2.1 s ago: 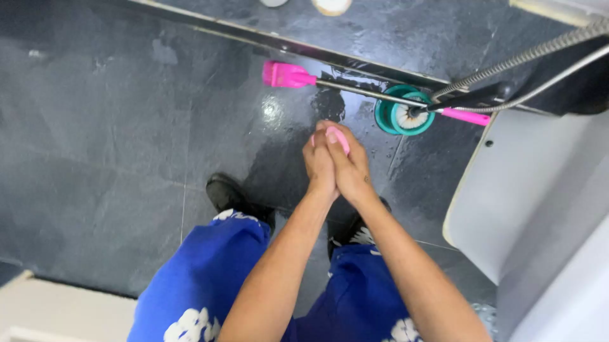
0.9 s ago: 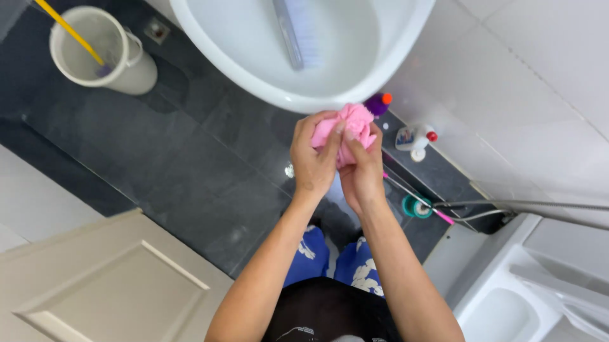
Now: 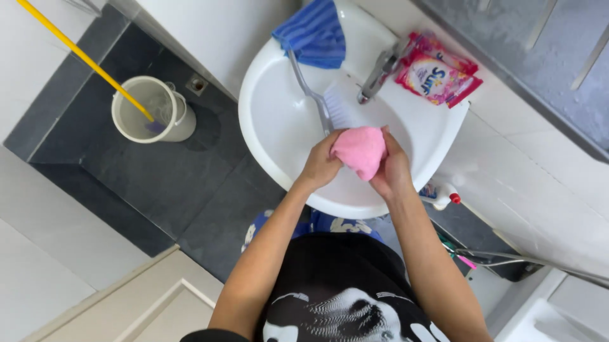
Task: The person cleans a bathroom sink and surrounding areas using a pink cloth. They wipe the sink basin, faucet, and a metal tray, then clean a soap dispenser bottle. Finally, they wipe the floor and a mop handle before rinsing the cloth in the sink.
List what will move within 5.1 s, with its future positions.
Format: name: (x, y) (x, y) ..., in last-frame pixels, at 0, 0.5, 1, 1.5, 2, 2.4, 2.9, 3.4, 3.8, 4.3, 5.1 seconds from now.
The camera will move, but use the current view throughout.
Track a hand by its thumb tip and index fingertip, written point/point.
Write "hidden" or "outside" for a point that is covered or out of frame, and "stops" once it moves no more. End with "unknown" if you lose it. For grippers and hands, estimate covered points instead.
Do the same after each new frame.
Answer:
pink cloth: (361, 151) (354, 102) (355, 102) (349, 96) (358, 111) (342, 106) (352, 101) (347, 109) (350, 108) (353, 106) (355, 99)
pink Surf detergent sachets: (436, 72) (436, 72) (436, 72) (436, 72) (436, 72) (436, 72) (436, 72) (436, 72) (436, 72) (436, 72) (402, 72)
chrome faucet lever: (391, 57) (397, 35) (404, 44) (401, 41) (401, 41) (401, 41) (401, 41) (401, 41) (396, 32) (392, 28) (385, 19)
left hand: (346, 157)/(347, 127) (337, 113)/(349, 89) (341, 106)/(351, 86) (340, 103)/(351, 78) (348, 99)/(359, 98) (339, 93)/(348, 102) (347, 88)/(356, 97) (348, 88)/(348, 90) (369, 68)/(379, 26) (375, 57)/(370, 56) (375, 110)/(373, 111)
right hand: (385, 128)/(368, 129) (389, 44)/(400, 48) (408, 53)/(413, 46) (356, 99)/(362, 96) (355, 108)/(359, 103) (352, 95)/(347, 115) (338, 97)/(345, 92) (368, 92)/(355, 82) (365, 89)/(357, 79) (365, 94)/(365, 100) (413, 71)/(417, 79)

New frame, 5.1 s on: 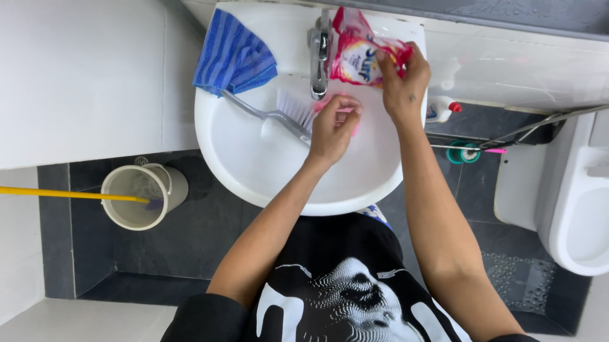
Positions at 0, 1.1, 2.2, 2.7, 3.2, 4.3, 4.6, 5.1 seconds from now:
pink cloth: (335, 110) (331, 108) (346, 42) (406, 71) (446, 104) (378, 151) (362, 162) (322, 179)
pink Surf detergent sachets: (366, 55) (317, 136) (323, 138) (359, 132) (377, 130) (256, 166) (242, 159) (230, 165)
left hand: (361, 111)/(360, 111) (304, 113)/(320, 109) (311, 120)/(321, 119) (352, 113)/(361, 117) (371, 106)/(379, 112) (246, 147)/(260, 140) (227, 140)/(245, 127) (217, 149)/(233, 136)
right hand: (379, 51)/(387, 56) (338, 128)/(341, 109) (346, 53)/(357, 23) (421, 45)/(435, 35) (443, 95)/(457, 100) (281, 181)/(280, 161) (359, 161)/(364, 157) (309, 173)/(316, 172)

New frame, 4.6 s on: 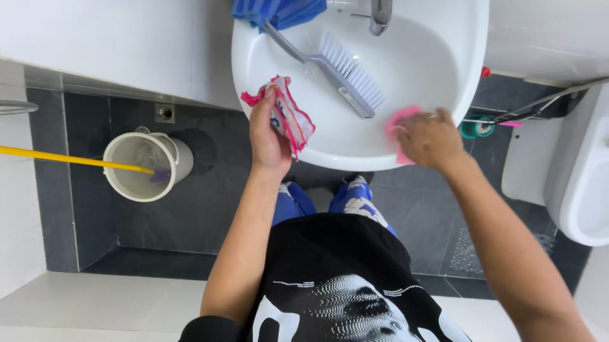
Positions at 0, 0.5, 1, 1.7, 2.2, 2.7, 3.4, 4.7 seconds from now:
pink cloth: (403, 131) (359, 147) (259, 75) outside outside outside (347, 87) (509, 10)
pink Surf detergent sachets: (285, 115) (270, 122) (236, 117) (272, 31) outside outside (252, 28) outside
blue striped cloth: (279, 10) (279, 10) (279, 10) outside outside outside outside outside
left hand: (265, 93)/(283, 81) (251, 104)/(268, 91) (213, 104)/(228, 88) outside outside outside (234, 1)/outside (444, 24)/outside
right hand: (397, 131)/(400, 128) (343, 141)/(346, 142) (252, 97)/(263, 72) outside outside outside (355, 61)/(347, 58) (491, 4)/outside

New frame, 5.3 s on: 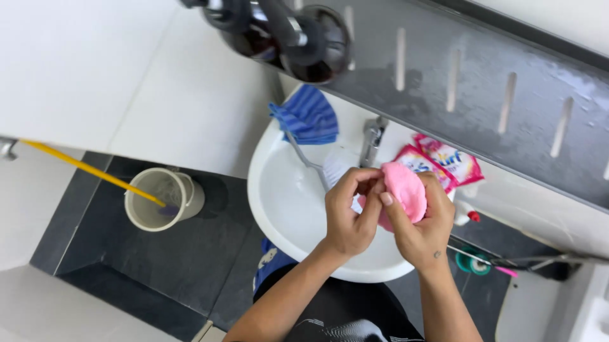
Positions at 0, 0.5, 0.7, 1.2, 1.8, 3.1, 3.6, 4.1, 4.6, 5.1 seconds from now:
pink cloth: (400, 195) (366, 124) (372, 123) (363, 192) (332, 204) (331, 225) (331, 188) (345, 166) (338, 188) (336, 192)
brown pump bottle: (314, 46) (314, 46) (320, 43) (274, 188) (311, 214) (327, 202) (310, 211) (329, 209) (336, 236) (312, 197)
left hand: (384, 182)/(383, 173) (338, 63)/(282, 30) (343, 59)/(303, 30) (293, 195)/(244, 164) (296, 176)/(317, 180) (337, 205)/(322, 179) (290, 185)/(311, 180) (349, 205)/(325, 176) (349, 245)/(328, 201) (330, 216)/(302, 179)
right hand: (384, 189)/(401, 177) (345, 128)/(365, 112) (351, 125)/(370, 112) (343, 199)/(360, 175) (326, 176)/(326, 179) (351, 186)/(328, 165) (332, 184)/(328, 201) (346, 169)/(334, 164) (344, 164)/(329, 174) (331, 187)/(330, 186)

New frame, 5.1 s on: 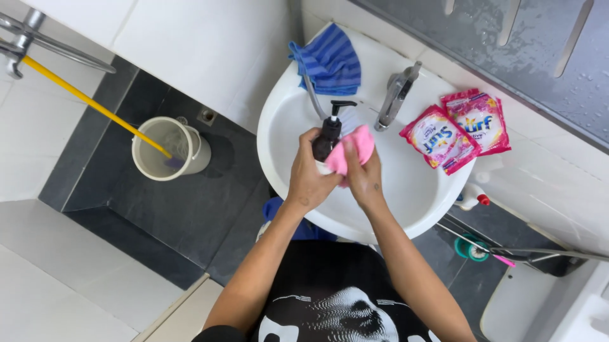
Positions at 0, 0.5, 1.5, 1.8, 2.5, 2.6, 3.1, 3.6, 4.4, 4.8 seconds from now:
pink cloth: (352, 150) (390, 98) outside outside outside outside outside (416, 1) outside (506, 56)
brown pump bottle: (327, 149) (362, 99) outside outside (317, 118) (320, 115) (334, 126) (352, 124) stops
gray slotted metal tray: (523, 43) (523, 43) (523, 43) (523, 43) (523, 43) (523, 43) (523, 43) (523, 43) (503, 72) (519, 36)
left hand: (343, 173)/(319, 130) (352, 164)/(343, 74) outside outside (332, 148)/(306, 112) (336, 145)/(311, 110) (342, 151)/(333, 118) (347, 147)/(325, 110) (353, 83)/(325, 74) (350, 84)/(312, 72)
right hand: (347, 144)/(347, 144) (334, 142)/(369, 81) (373, 3)/outside (361, 14)/outside (386, 16)/outside (389, 26)/(403, 4) (412, 17)/(413, 3) (414, 21)/(415, 3) (421, 25)/(421, 4) (483, 124)/(466, 92)

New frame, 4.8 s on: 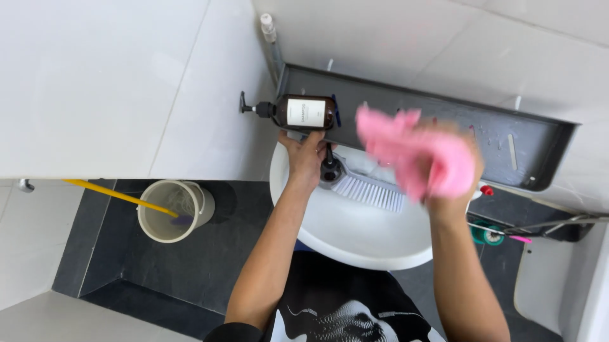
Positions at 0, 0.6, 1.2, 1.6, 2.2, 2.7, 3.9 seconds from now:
pink cloth: (419, 152) (366, 197) (376, 204) stops
brown pump bottle: (305, 112) (306, 108) (308, 108) (308, 107) (314, 106) (322, 110) (309, 75)
gray slotted metal tray: (428, 125) (421, 126) (423, 123) (423, 120) (437, 119) (474, 129) (594, 52)
left hand: (322, 131)/(287, 124) (313, 125)/(288, 124) (310, 127)/(287, 127) (311, 126)/(289, 126) (317, 124)/(292, 120) (318, 132)/(293, 125) (288, 109)/(275, 100)
right hand: (434, 168)/(415, 139) (367, 209)/(368, 184) (393, 157)/(401, 150) (381, 147)/(384, 138) (364, 146)/(370, 138) (561, 211)/outside unknown

